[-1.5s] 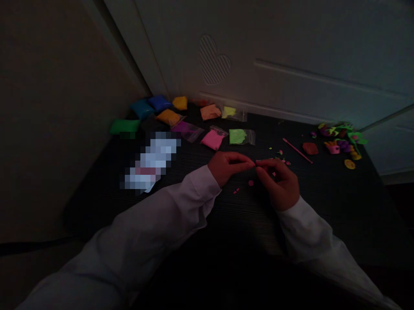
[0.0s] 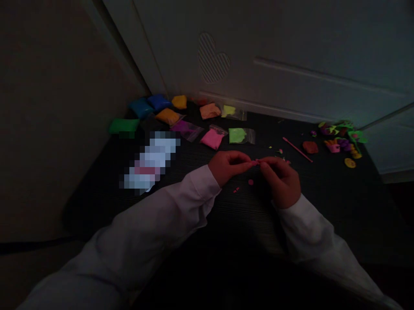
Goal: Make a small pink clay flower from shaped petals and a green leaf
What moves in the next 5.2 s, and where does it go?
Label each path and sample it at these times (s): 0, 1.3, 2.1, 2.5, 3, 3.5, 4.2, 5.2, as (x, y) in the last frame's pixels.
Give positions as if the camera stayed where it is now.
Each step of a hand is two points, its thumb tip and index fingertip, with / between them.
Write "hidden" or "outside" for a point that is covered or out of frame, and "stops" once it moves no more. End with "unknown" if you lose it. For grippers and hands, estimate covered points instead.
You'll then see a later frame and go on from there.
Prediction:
flat pink clay petal: (255, 163) (253, 165) (242, 172) stops
small pink clay piece: (237, 189) (237, 189) (237, 189) (237, 188) (258, 166) (264, 165) (267, 164) hidden
left hand: (254, 166)/(252, 165) (254, 167)/(252, 166) (243, 169)/(241, 168) (238, 162)/(241, 163) (238, 159)/(241, 160) stops
right hand: (261, 167)/(258, 163) (258, 168)/(257, 167) (270, 161)/(266, 157) (241, 192)/(235, 185) (260, 171)/(258, 165) (264, 166)/(265, 166) (269, 169)/(270, 163) (318, 158)/(280, 163)

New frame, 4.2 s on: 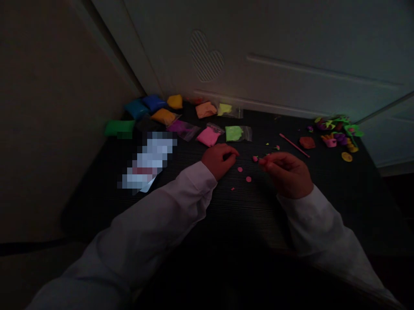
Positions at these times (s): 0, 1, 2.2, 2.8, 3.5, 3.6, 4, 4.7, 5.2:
small pink clay piece: (263, 160) hidden (282, 168) hidden hidden hidden hidden hidden hidden
left hand: (235, 156)/(239, 156) (235, 156)/(239, 156) (235, 156)/(239, 155) (235, 156)/(239, 155) (236, 153)/(238, 153) (237, 154)/(238, 153) (230, 148)/(231, 151) (214, 167)/(216, 167) (213, 170)/(215, 169)
right hand: (266, 166)/(266, 159) (313, 152)/(276, 159) (294, 160)/(285, 164) (291, 168)/(288, 165) (280, 157)/(276, 160) (274, 154)/(269, 159) (269, 157)/(265, 162) (275, 168)/(271, 161) (279, 172)/(273, 164)

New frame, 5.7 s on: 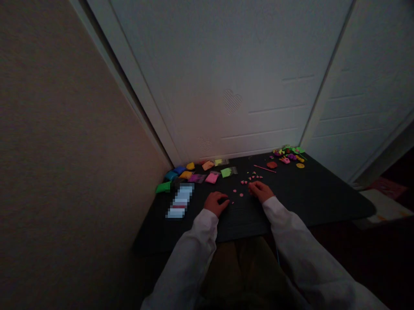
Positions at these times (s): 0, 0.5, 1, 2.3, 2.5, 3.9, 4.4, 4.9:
tiny pink clay bit: (233, 202) (230, 197) (226, 181) (217, 173) (216, 172) hidden hidden hidden
left hand: (229, 201)/(229, 198) (230, 196)/(230, 196) (227, 182)/(226, 181) (217, 172)/(217, 175) (216, 171)/(216, 176) (220, 174)/(220, 172) stops

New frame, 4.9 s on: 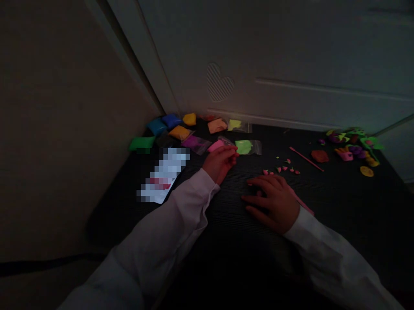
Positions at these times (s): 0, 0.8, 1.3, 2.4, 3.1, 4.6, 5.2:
right hand: (250, 208)/(242, 198) (253, 203)/(246, 191) (252, 205)/(243, 196) (249, 207)/(243, 196) (251, 203)/(245, 195) (249, 193)/(245, 188) (255, 196)/(247, 189)

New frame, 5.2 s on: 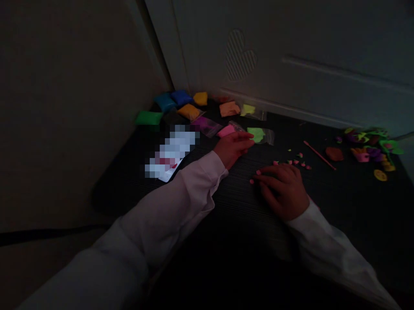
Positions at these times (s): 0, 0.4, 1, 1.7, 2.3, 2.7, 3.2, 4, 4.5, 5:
tiny pink clay bit: hidden (266, 160) (270, 163) (280, 165) (282, 170) (281, 170) (279, 169) (259, 196) stops
left hand: (254, 143)/(253, 137) (266, 160)/(270, 142) (269, 173)/(274, 145) (261, 153)/(263, 152) (261, 152)/(261, 150) (261, 152)/(261, 150) (261, 152)/(261, 150) (262, 157)/(264, 157) (260, 171)/(262, 170) (260, 172)/(260, 171)
right hand: (263, 186)/(255, 178) (275, 173)/(273, 163) (276, 172)/(273, 163) (283, 169)/(281, 168) (278, 173)/(282, 171) (277, 174)/(282, 171) (279, 174)/(277, 170) (268, 197)/(264, 186) (269, 186)/(267, 182) (270, 184)/(268, 182)

